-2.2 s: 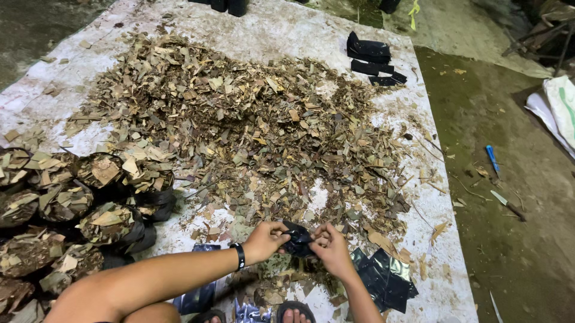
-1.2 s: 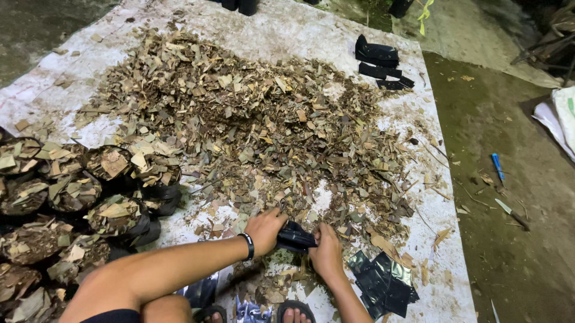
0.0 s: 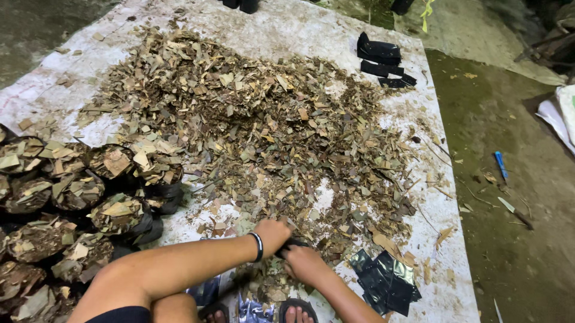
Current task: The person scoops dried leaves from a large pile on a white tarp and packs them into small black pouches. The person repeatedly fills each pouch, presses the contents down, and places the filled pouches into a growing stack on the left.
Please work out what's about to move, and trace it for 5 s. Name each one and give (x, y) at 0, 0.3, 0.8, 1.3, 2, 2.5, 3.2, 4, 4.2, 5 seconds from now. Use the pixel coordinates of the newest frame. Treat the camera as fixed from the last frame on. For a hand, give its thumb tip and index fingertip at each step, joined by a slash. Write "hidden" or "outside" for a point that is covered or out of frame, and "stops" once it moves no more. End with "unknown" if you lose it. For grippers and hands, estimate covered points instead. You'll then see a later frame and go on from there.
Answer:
small black plastic pouch: (291, 246) (283, 248) (291, 255) (285, 242) (289, 242) (287, 249) (295, 239) (301, 237) (296, 237) (271, 237)
left hand: (280, 240)/(285, 232) (276, 234)/(277, 231) (282, 252)/(294, 250) (273, 244)/(289, 222) (277, 239)/(290, 216) (279, 241)/(297, 230) (288, 254)/(275, 241) (286, 230)/(280, 211) (294, 237)/(296, 225) (264, 232)/(274, 220)
right hand: (287, 265)/(286, 256) (284, 275)/(281, 265) (304, 257)/(306, 247) (288, 266)/(290, 257) (284, 277)/(283, 268) (295, 262)/(292, 254) (320, 233)/(317, 235) (311, 247)/(308, 241) (294, 266)/(294, 259) (284, 260)/(282, 243)

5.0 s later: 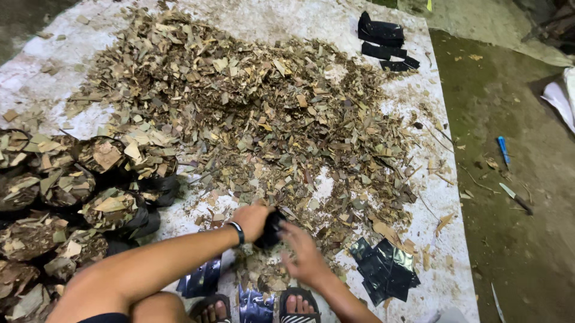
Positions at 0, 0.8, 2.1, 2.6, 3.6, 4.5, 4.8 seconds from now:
small black plastic pouch: (270, 230) (257, 200) (249, 216) (250, 224) (277, 222) (285, 233) (284, 237)
handful of dried leaves: hidden hidden hidden hidden (341, 193) (291, 221) hidden
left hand: (264, 224)/(273, 212) (242, 207)/(249, 182) (234, 221)/(241, 199) (233, 226)/(242, 205) (264, 226)/(271, 208) (276, 234)/(285, 210) (274, 237)/(284, 220)
right hand: (283, 254)/(282, 236) (280, 250)/(277, 229) (321, 226)/(353, 196) (283, 236)/(271, 188) (330, 194)/(338, 192) (298, 251)/(285, 224) (295, 240)/(290, 233)

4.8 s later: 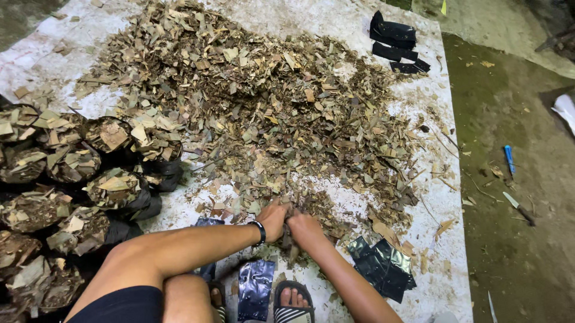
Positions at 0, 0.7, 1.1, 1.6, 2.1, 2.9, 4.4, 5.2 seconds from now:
small black plastic pouch: (287, 226) (287, 229) (282, 229) (284, 232) (284, 228) (280, 236) stops
left hand: (278, 225)/(289, 210) (285, 238)/(293, 214) (278, 230)/(282, 218) (274, 237)/(288, 213) (267, 233)/(282, 205) (268, 239)/(287, 210) (261, 236)/(284, 216) (268, 241)/(276, 213)
right hand: (298, 229)/(294, 223) (294, 230)/(295, 230) (285, 231)/(282, 226) (291, 229)/(292, 231) (306, 216)/(318, 194) (280, 241)/(280, 240) (288, 223)/(292, 214) (291, 243)/(294, 240)

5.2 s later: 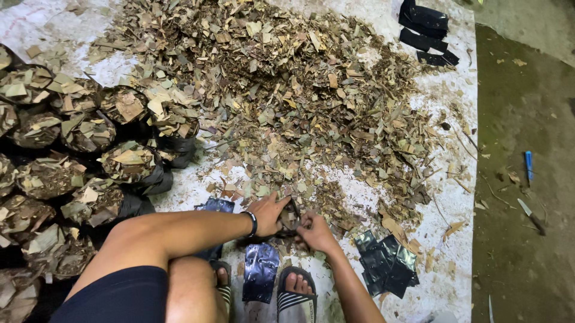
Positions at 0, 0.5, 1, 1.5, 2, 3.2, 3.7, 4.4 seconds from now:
left hand: (277, 225)/(286, 198) (280, 211)/(287, 197) (282, 210)/(291, 201) (278, 214)/(292, 206) (267, 202)/(285, 193) (264, 211)/(282, 194) (267, 212)/(285, 193) (275, 214)/(290, 198)
right hand: (299, 229)/(302, 226) (304, 214)/(301, 204) (275, 238)/(286, 211) (323, 204)/(330, 190) (313, 150)/(339, 123) (254, 168)/(273, 124) (305, 179)/(293, 167) (306, 194)/(319, 167)

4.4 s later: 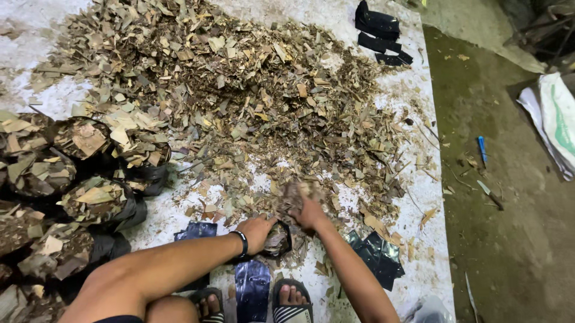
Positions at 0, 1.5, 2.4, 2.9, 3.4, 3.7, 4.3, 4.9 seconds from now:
small black plastic pouch: (276, 240) (282, 228) (281, 230) (275, 227) (278, 234) (275, 228) (271, 230) (266, 236)
handful of dried leaves: (296, 197) (286, 218) hidden hidden hidden hidden hidden hidden
left hand: (262, 241)/(275, 221) (282, 231)/(285, 217) (273, 231)/(279, 210) (267, 235)/(279, 216) (264, 236)/(278, 213) (265, 235)/(278, 215) (267, 220)/(279, 215) (258, 224)/(250, 206)
right hand: (291, 213)/(300, 182) (289, 239)/(285, 220) (281, 239)/(275, 225) (275, 233)/(277, 232) (279, 239)/(270, 229) (273, 235)/(274, 235) (276, 237)/(271, 232) (276, 232)/(265, 220)

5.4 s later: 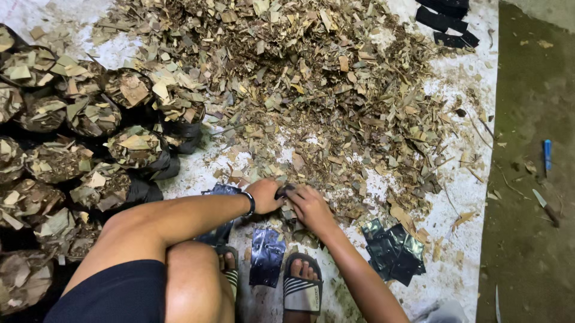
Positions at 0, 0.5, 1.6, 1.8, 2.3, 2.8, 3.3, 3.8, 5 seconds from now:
left hand: (282, 202)/(279, 190) (283, 190)/(288, 187) (276, 202)/(276, 188) (276, 205)/(292, 191) (276, 204)/(289, 192) (280, 201)/(297, 192) (279, 201)/(295, 192) (281, 200)/(292, 193) (285, 205)/(294, 190)
right hand: (291, 204)/(288, 192) (297, 218)/(284, 206) (293, 221)/(281, 204) (320, 199)/(310, 190) (311, 167)/(327, 144) (331, 204)/(322, 190) (314, 200)/(319, 166) (330, 204)/(320, 190) (296, 225)/(285, 212)

